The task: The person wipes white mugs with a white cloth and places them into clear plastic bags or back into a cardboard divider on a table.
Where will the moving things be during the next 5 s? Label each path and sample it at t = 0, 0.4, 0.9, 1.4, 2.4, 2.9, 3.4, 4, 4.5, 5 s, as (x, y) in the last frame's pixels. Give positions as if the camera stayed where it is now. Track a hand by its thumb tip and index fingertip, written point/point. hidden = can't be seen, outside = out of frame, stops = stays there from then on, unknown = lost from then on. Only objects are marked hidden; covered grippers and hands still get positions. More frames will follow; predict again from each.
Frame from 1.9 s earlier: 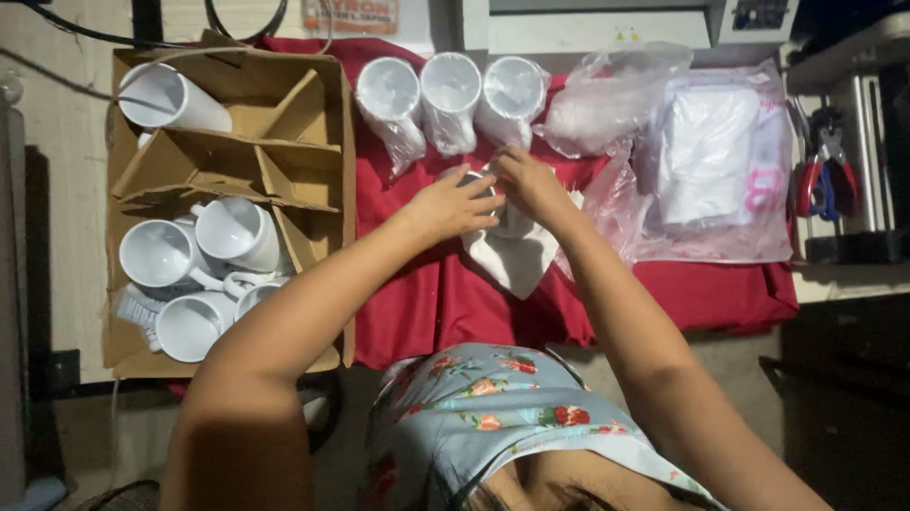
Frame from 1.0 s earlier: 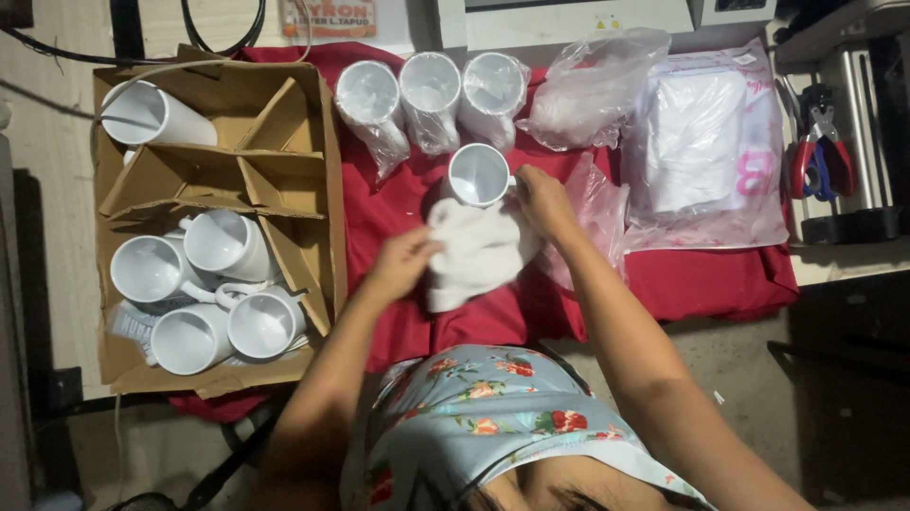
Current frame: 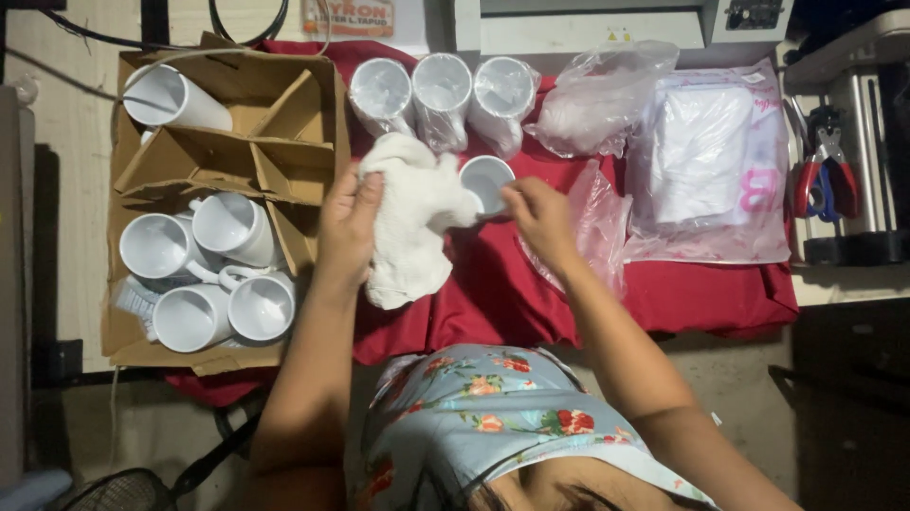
white mug: (488, 186) (479, 174) (479, 174) (479, 174) (479, 174) (473, 189) (465, 192) (457, 199) (460, 194) (456, 180)
white cloth: (409, 220) (456, 230) (536, 228) (593, 202) (515, 244) (505, 217) (500, 229) (501, 229) (469, 269) (456, 272)
left hand: (375, 176)/(393, 165) (407, 199)/(415, 194) (489, 228)/(476, 198) (500, 220)/(492, 190) (486, 235)/(490, 210) (458, 202)/(449, 188) (437, 221)/(440, 219) (437, 172)/(462, 180) (424, 176)/(446, 172) (416, 170)/(447, 164)
right hand: (505, 194)/(507, 189) (529, 188)/(516, 198) (604, 167)/(573, 173) (704, 174)/(682, 140) (563, 224)/(557, 213) (481, 200)/(491, 195) (462, 221)/(476, 213) (449, 266)/(455, 247) (440, 257)/(444, 221) (470, 238)/(460, 213)

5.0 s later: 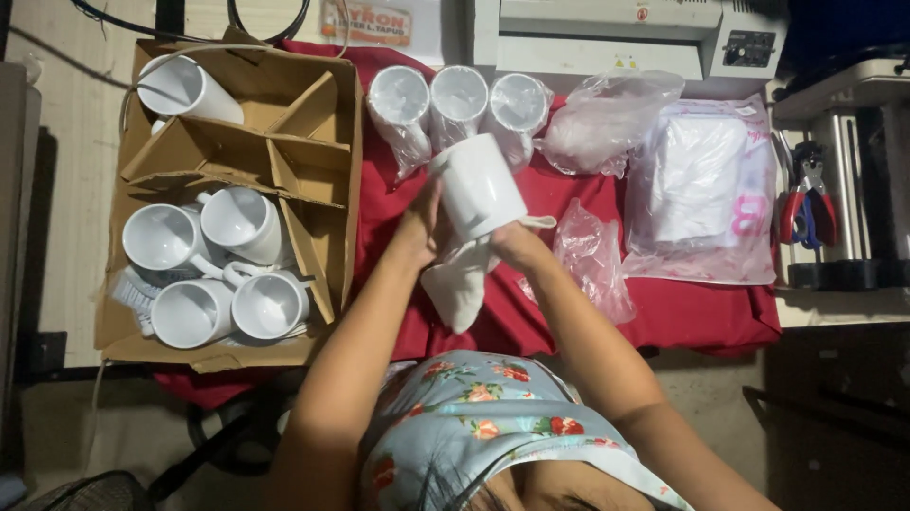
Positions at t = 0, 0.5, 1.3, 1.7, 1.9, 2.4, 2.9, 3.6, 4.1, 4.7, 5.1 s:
white mug: (478, 186) (481, 179) (474, 181) (481, 184) (465, 170) (420, 177) (463, 206) (476, 205) (458, 213) (457, 197) (466, 212)
white cloth: (461, 280) (462, 272) (460, 278) (466, 279) (474, 262) (529, 223) (484, 171) (482, 283) (522, 214) (522, 225) (522, 245)
left hand: (432, 176)/(460, 173) (416, 172)/(449, 172) (441, 185)/(450, 186) (465, 187)/(469, 176) (435, 171)/(460, 171) (383, 171)/(418, 165) (490, 225)/(437, 199) (500, 235)/(432, 182) (430, 215)/(449, 194) (477, 224)/(425, 176) (466, 228)/(451, 190)
right hand: (478, 246)/(466, 222) (498, 214)/(462, 193) (539, 212)/(465, 181) (532, 218)/(473, 180) (518, 220)/(479, 191) (595, 182)/(559, 164) (513, 169)/(488, 172) (518, 162)/(483, 165) (516, 161)/(486, 157) (537, 153)/(502, 146) (536, 152)/(499, 150)

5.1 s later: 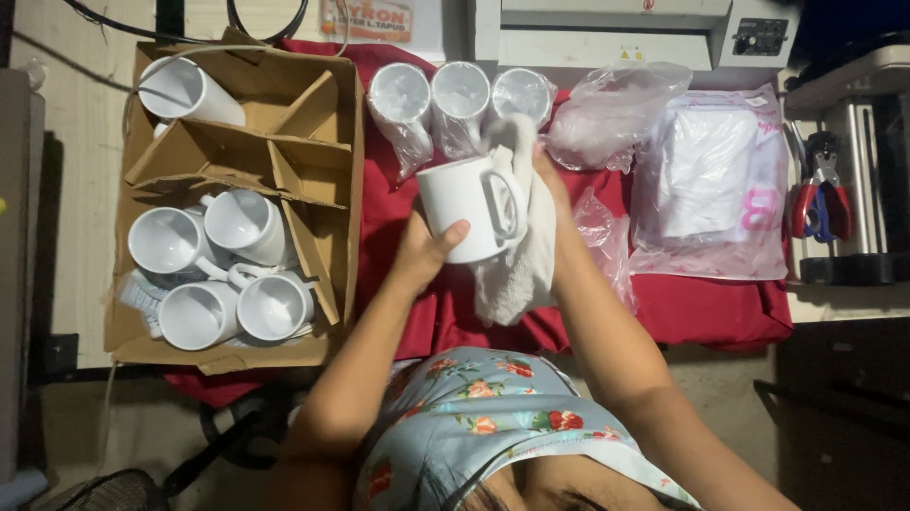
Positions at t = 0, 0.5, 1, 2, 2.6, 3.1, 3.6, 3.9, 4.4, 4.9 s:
white mug: (465, 209) (470, 222) (478, 211) (486, 193) (474, 228) (470, 199) (434, 243) (447, 232) (499, 212) (499, 202)
white cloth: (520, 241) (497, 215) (501, 213) (505, 275) (519, 249) (529, 195) (458, 294) (435, 251) stops
left hand: (464, 225)/(450, 186) (460, 233)/(465, 193) (495, 218)/(455, 167) (420, 183)/(437, 185) (428, 210)/(426, 175) (443, 210)/(422, 180) (372, 197)/(426, 197) (408, 185)/(446, 193) (460, 188)/(473, 190) (473, 193)/(468, 185)
right hand: (535, 147)/(498, 145) (521, 165)/(490, 161) (539, 167)/(515, 162) (531, 162)/(486, 165) (501, 174)/(483, 181) (548, 152)/(533, 145) (447, 217)/(432, 220) (539, 164)/(511, 141) (522, 198)/(530, 193) (523, 191)/(529, 190)

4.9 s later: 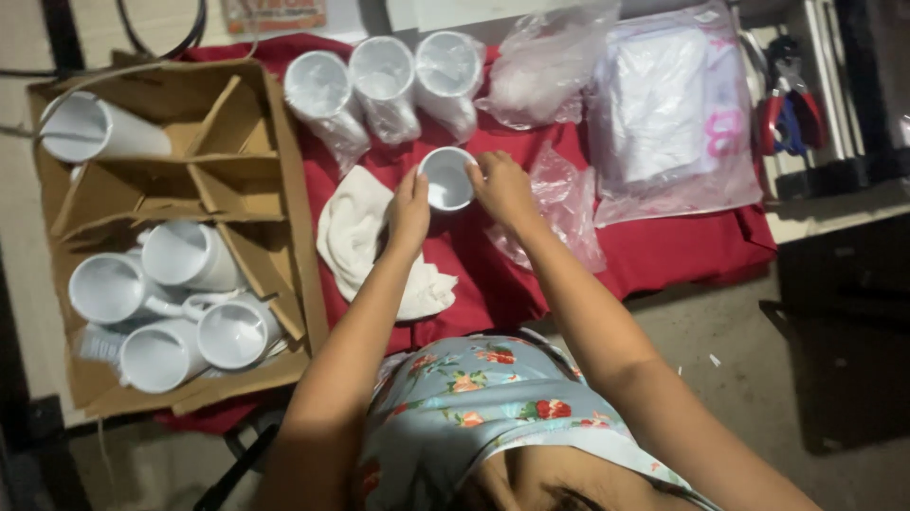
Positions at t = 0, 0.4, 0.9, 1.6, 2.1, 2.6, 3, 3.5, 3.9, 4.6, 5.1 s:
white mug: (448, 180) (456, 185) (456, 185) (440, 188) (557, 160) (535, 205) (492, 208) (482, 194) (473, 188) (471, 196) (466, 192)
clear plastic bag: (557, 207) (557, 207) (546, 200) (351, 212) (433, 205) (478, 204) (475, 195) (475, 187) (474, 182) (478, 186) (462, 191)
left hand: (421, 175)/(417, 166) (524, 211)/(524, 200) (512, 220)/(540, 200) (332, 222)/(327, 192) (418, 221)/(425, 179) (460, 222)/(467, 174) (436, 224)/(443, 179) (438, 212)/(447, 154) (434, 203)/(435, 137) (437, 232)/(416, 198) (470, 215)/(463, 220)
right hand: (469, 164)/(477, 162) (612, 206)/(606, 210) (539, 266)/(532, 210) (453, 169)/(466, 163) (554, 188)/(550, 179) (544, 205)/(541, 188) (525, 192)/(533, 188) (497, 173)/(512, 168) (484, 169)/(505, 167) (514, 209)/(517, 177) (497, 218)/(482, 203)

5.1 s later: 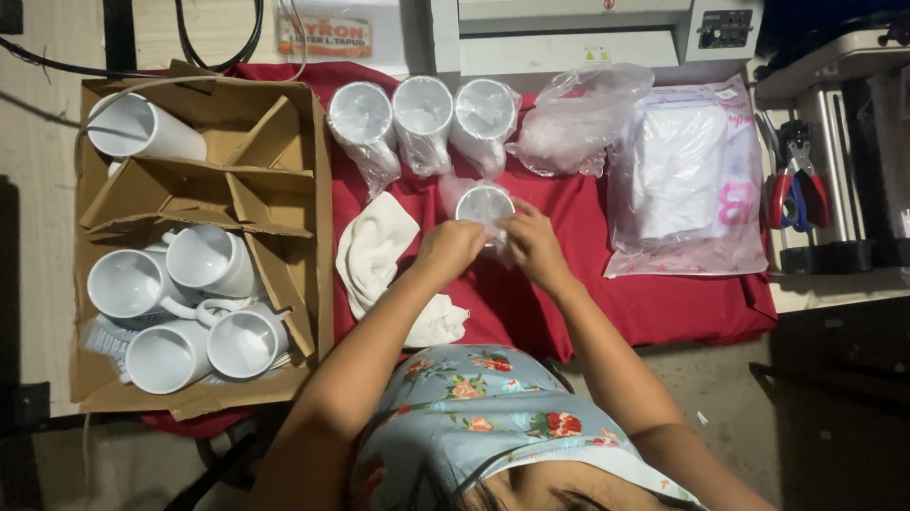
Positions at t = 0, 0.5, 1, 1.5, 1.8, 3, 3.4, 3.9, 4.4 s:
white mug: (485, 213) (484, 213) (488, 225) (415, 110) (378, 71) stops
white mug: (144, 131) (144, 131) (144, 131) (144, 131) (144, 131) (148, 109) (150, 117) (348, 208) (478, 234)
clear plastic bag: (483, 210) (482, 217) (484, 228) (410, 124) (379, 90) stops
left hand: (485, 236)/(477, 239) (466, 208)/(466, 184) (463, 221)/(465, 189) (388, 119)/(361, 75) (376, 93)/(348, 54) (169, 132)/(182, 128) (165, 159)/(167, 152) (304, 240)/(306, 231) (440, 240)/(451, 231)
right hand: (512, 241)/(500, 224) (495, 219)/(497, 222) (504, 212)/(516, 195) (443, 92)/(450, 82) (412, 47)/(423, 44) (313, 219)/(291, 194) (314, 216)/(294, 193) (351, 190)/(305, 130) (499, 209)/(504, 206)

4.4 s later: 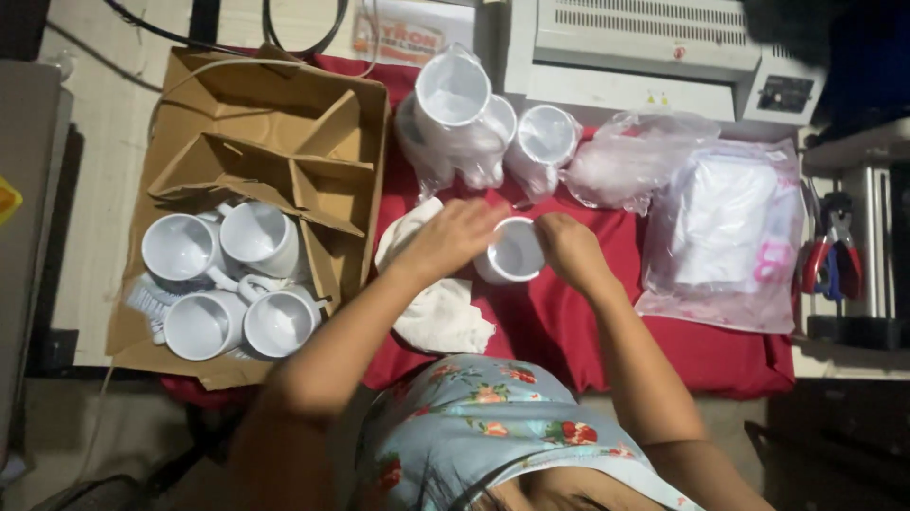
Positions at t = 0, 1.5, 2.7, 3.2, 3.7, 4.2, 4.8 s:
white mug: (513, 251) (513, 197) (486, 214) (506, 209) (502, 198) stops
white cloth: (434, 298) (565, 233) (502, 262) (494, 288) (468, 284) (462, 278) (472, 272)
left hand: (479, 251)/(490, 244) (524, 239)/(533, 227) (449, 204)/(478, 219) (492, 195)/(496, 187) (471, 189)/(478, 191) (473, 210)/(471, 204) (454, 194)/(425, 183)
right hand: (537, 231)/(542, 228) (657, 188)/(633, 187) (498, 253)/(505, 252) (477, 262)/(477, 225) (485, 256)/(480, 230) (513, 230)/(499, 203) (564, 208)/(500, 190)

